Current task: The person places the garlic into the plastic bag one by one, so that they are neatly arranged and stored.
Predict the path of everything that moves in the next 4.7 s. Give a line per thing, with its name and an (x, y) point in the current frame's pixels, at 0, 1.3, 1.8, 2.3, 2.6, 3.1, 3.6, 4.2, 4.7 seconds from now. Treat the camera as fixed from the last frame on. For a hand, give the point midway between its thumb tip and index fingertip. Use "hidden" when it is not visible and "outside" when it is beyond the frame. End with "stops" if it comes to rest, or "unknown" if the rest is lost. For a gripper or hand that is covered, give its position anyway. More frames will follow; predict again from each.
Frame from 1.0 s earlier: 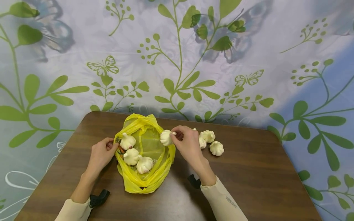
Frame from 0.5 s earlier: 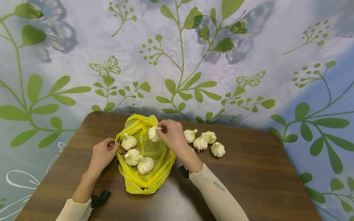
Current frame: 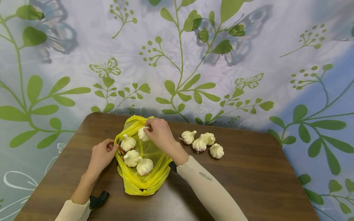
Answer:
right hand: (146, 130) (140, 134) (147, 132) (155, 131) (158, 133) (174, 134) (198, 134) (228, 140) (223, 143)

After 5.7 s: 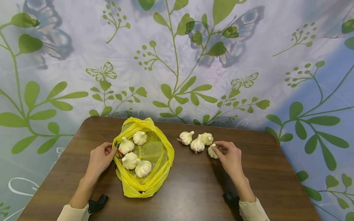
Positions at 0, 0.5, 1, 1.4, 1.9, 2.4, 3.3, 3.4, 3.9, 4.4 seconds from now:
white garlic bulb: (213, 151) (212, 150) (207, 152) (200, 152) (180, 149) (155, 148) (143, 152) stops
right hand: (216, 146) (217, 145) (212, 146) (203, 146) (182, 143) (156, 142) (142, 148) (141, 148) (140, 147) (142, 149)

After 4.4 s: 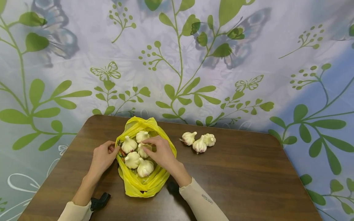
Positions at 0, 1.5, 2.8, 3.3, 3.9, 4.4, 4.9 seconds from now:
white garlic bulb: (209, 140) hidden (208, 141) (213, 137) (213, 133) (195, 135) (164, 138)
right hand: (145, 147) (197, 138) (214, 142) (220, 137) (221, 132) (202, 133) (169, 136)

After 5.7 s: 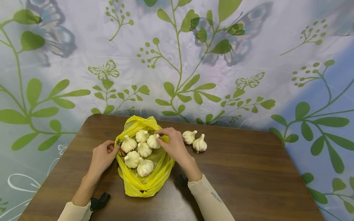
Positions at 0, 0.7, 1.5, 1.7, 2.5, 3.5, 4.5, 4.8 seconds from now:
white garlic bulb: (200, 144) (200, 144) (200, 144) (200, 144) (200, 144) (199, 147) (188, 146) (175, 149)
right hand: (157, 137) (156, 137) (156, 137) (162, 136) (196, 131) (204, 139) (193, 138) (178, 142)

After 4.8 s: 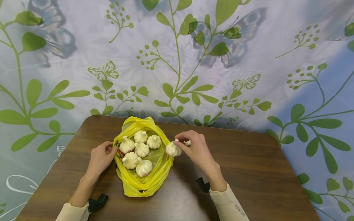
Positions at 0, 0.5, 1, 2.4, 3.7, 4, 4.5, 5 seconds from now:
white garlic bulb: (174, 149) (157, 154) (155, 155) stops
white garlic bulb: (188, 142) (188, 142) (188, 142) (188, 142) (176, 145) (171, 151) (162, 163) (158, 169)
right hand: (177, 142) (159, 147) (153, 150) (189, 131) (182, 139) (176, 145) (165, 158) (159, 162)

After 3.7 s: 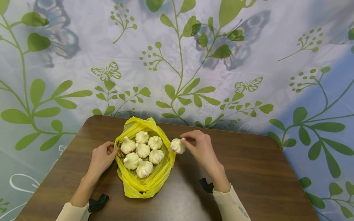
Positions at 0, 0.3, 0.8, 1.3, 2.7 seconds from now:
white garlic bulb: (178, 145) (173, 151) (164, 164) (160, 170) (161, 169)
right hand: (184, 140) (178, 146) (166, 158) (160, 163) (173, 154)

